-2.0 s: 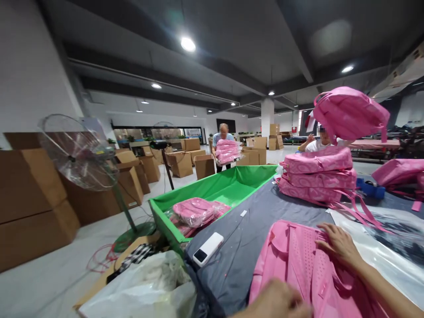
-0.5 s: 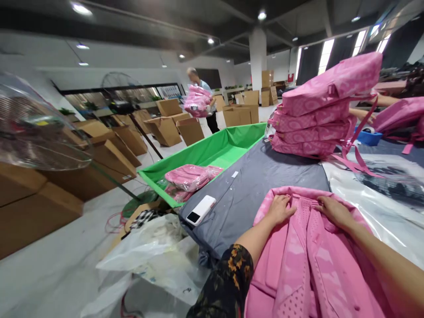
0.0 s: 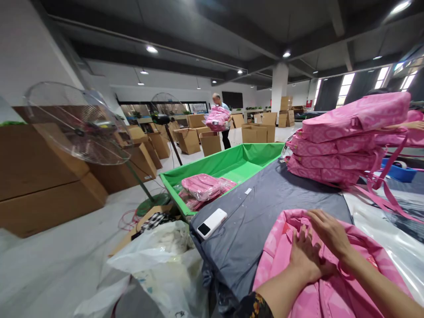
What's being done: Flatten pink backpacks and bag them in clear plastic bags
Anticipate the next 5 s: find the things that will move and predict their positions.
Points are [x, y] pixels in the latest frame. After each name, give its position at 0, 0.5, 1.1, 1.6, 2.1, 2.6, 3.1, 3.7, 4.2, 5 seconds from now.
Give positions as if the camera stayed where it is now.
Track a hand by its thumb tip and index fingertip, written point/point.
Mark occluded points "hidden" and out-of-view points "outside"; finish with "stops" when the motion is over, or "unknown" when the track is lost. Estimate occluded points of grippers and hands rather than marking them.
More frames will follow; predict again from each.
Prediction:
pink backpack: [321, 278] [322, 266] [325, 277] [329, 279] [328, 305] [332, 277] [326, 276] [328, 308] [323, 297] [316, 280]
left hand: [339, 269]/[320, 241] [329, 261]/[333, 237] [335, 257]/[324, 233] [328, 239]/[327, 226] outside [334, 314]/[337, 304] [316, 264]/[320, 249] [331, 315]/[326, 296] [325, 251]/[323, 254] [347, 287]/[342, 261]
right hand: [314, 221]/[304, 214] [287, 214]/[290, 210] [352, 231]/[351, 227] [348, 235]/[341, 223] [316, 299]/[305, 277] outside [309, 312]/[303, 308] [346, 288]/[334, 275] [353, 281]/[345, 265] [419, 255]/[416, 246]

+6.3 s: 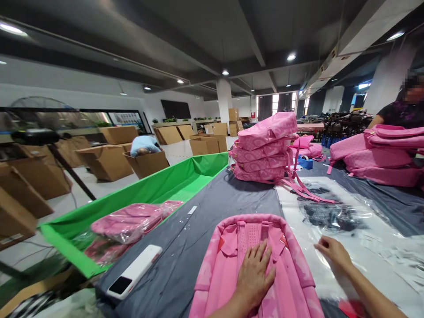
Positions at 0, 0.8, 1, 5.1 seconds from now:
clear plastic bag: [335, 231] [336, 236] [317, 261] hidden
left hand: [274, 268]/[272, 247] [280, 264]/[274, 245] [265, 276]/[269, 271] unknown
right hand: [314, 240]/[321, 246] [286, 222]/[293, 231] [263, 254]/[275, 264] unknown

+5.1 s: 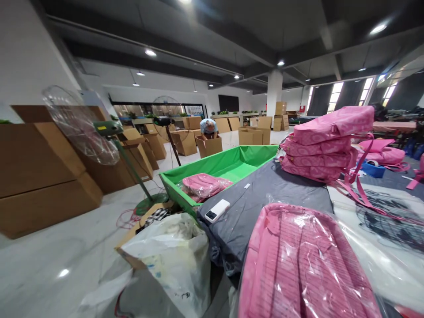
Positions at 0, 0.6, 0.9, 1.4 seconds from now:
pink backpack: hidden [305, 250] [304, 229] [304, 229]
clear plastic bag: hidden [307, 258] [304, 250] [303, 253]

